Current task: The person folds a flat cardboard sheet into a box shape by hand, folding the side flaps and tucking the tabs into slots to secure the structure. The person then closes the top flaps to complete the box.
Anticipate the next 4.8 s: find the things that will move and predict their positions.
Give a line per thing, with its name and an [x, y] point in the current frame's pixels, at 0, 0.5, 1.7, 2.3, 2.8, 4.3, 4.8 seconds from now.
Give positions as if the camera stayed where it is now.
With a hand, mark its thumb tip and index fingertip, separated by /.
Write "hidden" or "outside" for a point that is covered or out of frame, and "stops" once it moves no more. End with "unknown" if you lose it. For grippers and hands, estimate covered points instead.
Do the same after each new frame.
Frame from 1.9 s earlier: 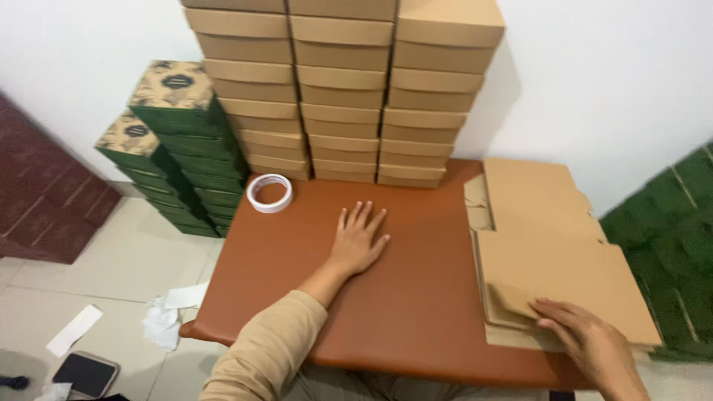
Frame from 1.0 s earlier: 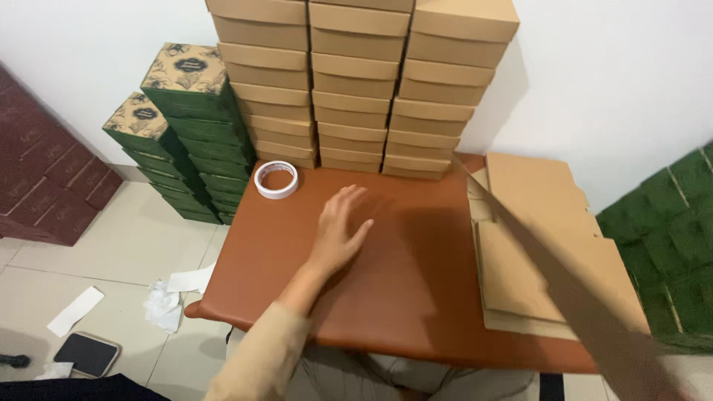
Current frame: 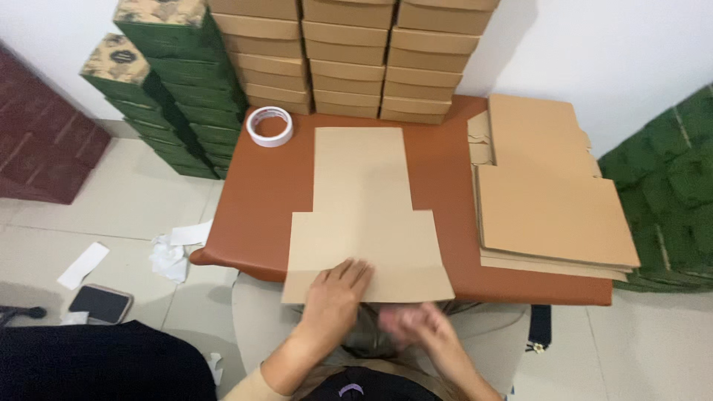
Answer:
brown cardboard box blank: [363, 217] [371, 220] [368, 197] [368, 194] [370, 196] [351, 218] [359, 219]
left hand: [353, 296]/[371, 268] [336, 291]/[344, 282] [322, 241]/[321, 209] [317, 237]/[317, 205] [319, 239]/[319, 206] [331, 252]/[341, 239] [340, 253]/[345, 241]
right hand: [405, 319]/[404, 320] [400, 294]/[393, 284] [365, 276]/[377, 236] [370, 274]/[387, 232] [340, 280]/[361, 237] [411, 299]/[395, 263] [435, 297]/[448, 244]

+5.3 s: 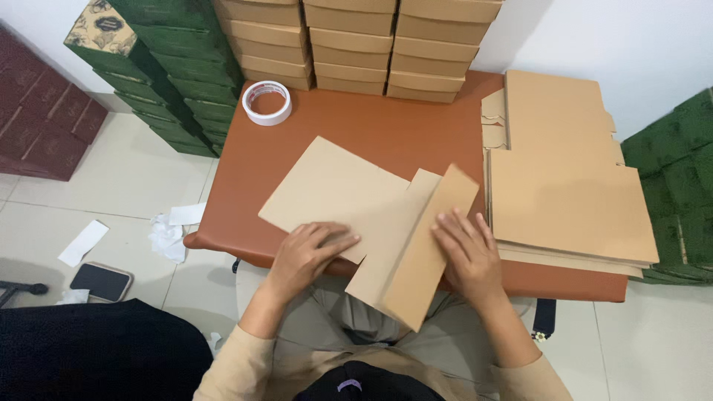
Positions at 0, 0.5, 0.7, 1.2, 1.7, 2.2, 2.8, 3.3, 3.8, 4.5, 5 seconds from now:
brown cardboard box blank: [365, 221] [384, 215] [378, 199] [376, 202] [390, 187] [383, 194] [382, 199] [397, 199] [385, 212] [386, 202] [388, 202]
left hand: [342, 251]/[355, 241] [328, 319]/[350, 262] [334, 262]/[341, 259] [328, 231]/[308, 202] [353, 234]/[353, 203] [354, 232]/[351, 200] [336, 235]/[356, 210] [346, 222]/[339, 193] [361, 255]/[375, 245] [359, 242]/[353, 231] [351, 237]/[346, 231]
right hand: [446, 244]/[431, 228] [414, 286]/[397, 257] [400, 245]/[399, 243] [376, 197]/[376, 187] [357, 236]/[353, 202] [419, 231]/[414, 200] [385, 172]/[379, 138] [442, 205]/[444, 190] [401, 297]/[404, 294] [401, 244]/[408, 235] [364, 271]/[365, 242]

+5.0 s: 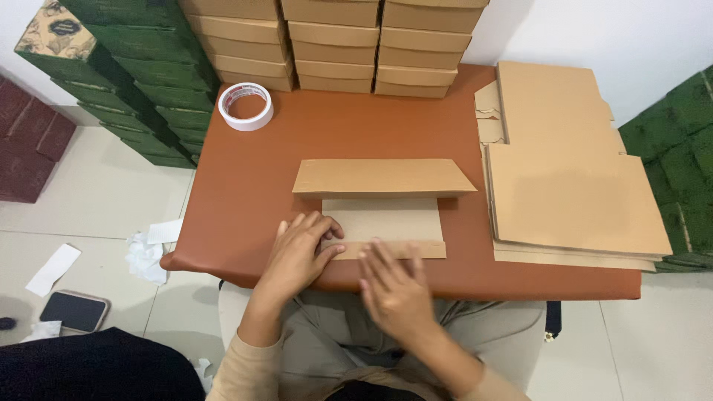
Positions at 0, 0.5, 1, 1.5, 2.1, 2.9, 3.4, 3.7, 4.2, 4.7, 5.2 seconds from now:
brown cardboard box blank: [382, 206] [385, 209] [377, 215] [360, 204] [352, 197] [360, 197] [361, 194] [360, 194] [344, 196] [369, 209] [371, 219]
left hand: [344, 246]/[338, 241] [350, 218]/[340, 167] [337, 154]/[333, 115] [334, 304]/[354, 251] [332, 236]/[324, 206] [321, 225]/[330, 206] [304, 224]/[308, 185] [300, 228]/[308, 186] [257, 257]/[269, 213] [278, 249]/[287, 231] [275, 268]/[272, 247]
right hand: [360, 283]/[360, 252] [387, 288]/[393, 253] [411, 309]/[401, 293] [406, 248]/[402, 251] [364, 179]/[365, 177] [384, 283]/[394, 235] [309, 274]/[313, 229] [359, 237]/[369, 206] [391, 218]/[377, 215] [498, 235]/[470, 209] [362, 279]/[348, 259]

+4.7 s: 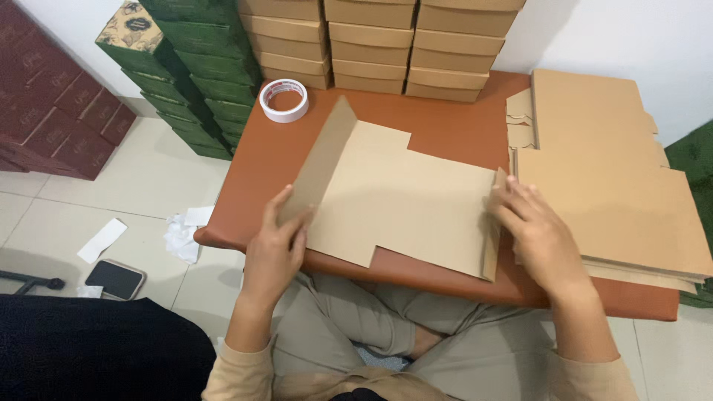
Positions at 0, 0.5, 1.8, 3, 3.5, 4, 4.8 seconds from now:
brown cardboard box blank: [390, 200] [392, 208] [424, 184] [429, 188] [425, 188] [422, 182] [420, 180]
left hand: [301, 230]/[310, 214] [296, 246]/[296, 227] [366, 226]/[366, 214] [323, 291]/[337, 233] [325, 231]/[324, 239] [334, 209]/[317, 202] [324, 198]/[317, 167]
right hand: [520, 238]/[492, 210] [378, 266]/[365, 244] [414, 222]/[415, 218] [432, 241]/[451, 215] [359, 237]/[361, 232] [352, 244]/[351, 235] [448, 255]/[450, 234]

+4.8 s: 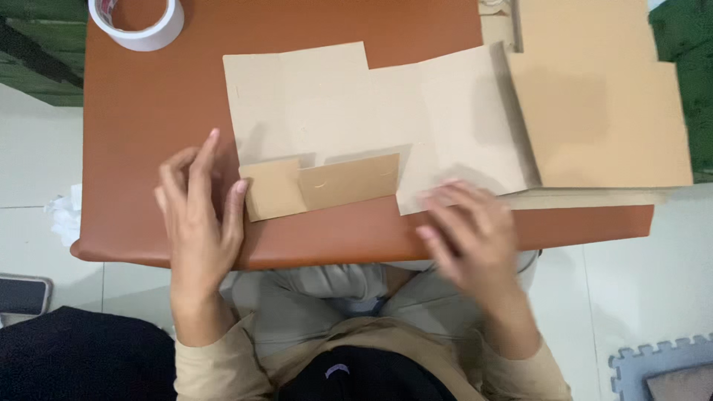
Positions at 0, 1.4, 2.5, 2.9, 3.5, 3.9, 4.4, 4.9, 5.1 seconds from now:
brown cardboard box blank: [377, 131] [359, 148] [364, 152] [301, 174] [307, 161] [308, 161] [310, 160] [303, 168] [304, 164]
left hand: [242, 181]/[215, 136] [374, 247]/[373, 219] [377, 222]/[368, 215] [315, 237]/[309, 240] [351, 241]/[349, 232] [369, 245]/[350, 243] [362, 248]/[364, 234] [372, 243]/[361, 241] [370, 234]/[358, 226]
right hand: [423, 224]/[423, 199] [391, 211]/[388, 210] [435, 259]/[432, 218] [419, 239]/[409, 229] [440, 243]/[433, 229] [436, 236]/[428, 232] [424, 245]/[418, 240] [421, 243]/[418, 240] [418, 236]/[419, 225]

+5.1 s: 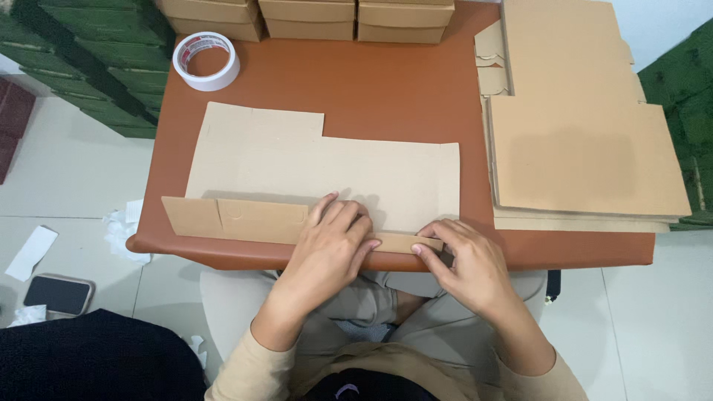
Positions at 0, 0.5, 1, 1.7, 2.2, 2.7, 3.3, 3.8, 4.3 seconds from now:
left hand: [376, 244]/[366, 237] [375, 247]/[371, 246] [369, 239]/[366, 244] [372, 241]/[367, 242] [383, 250]/[392, 227] [367, 252]/[373, 264] [367, 263]/[365, 268] [365, 248]/[365, 264] [372, 251]/[370, 256]
right hand: [419, 249]/[421, 241] [416, 251]/[413, 251] [383, 272]/[380, 251] [408, 261]/[407, 255] [405, 254]/[413, 260] [431, 282]/[435, 257] [439, 278]/[434, 270] [442, 276]/[449, 240] [420, 323]/[481, 278]

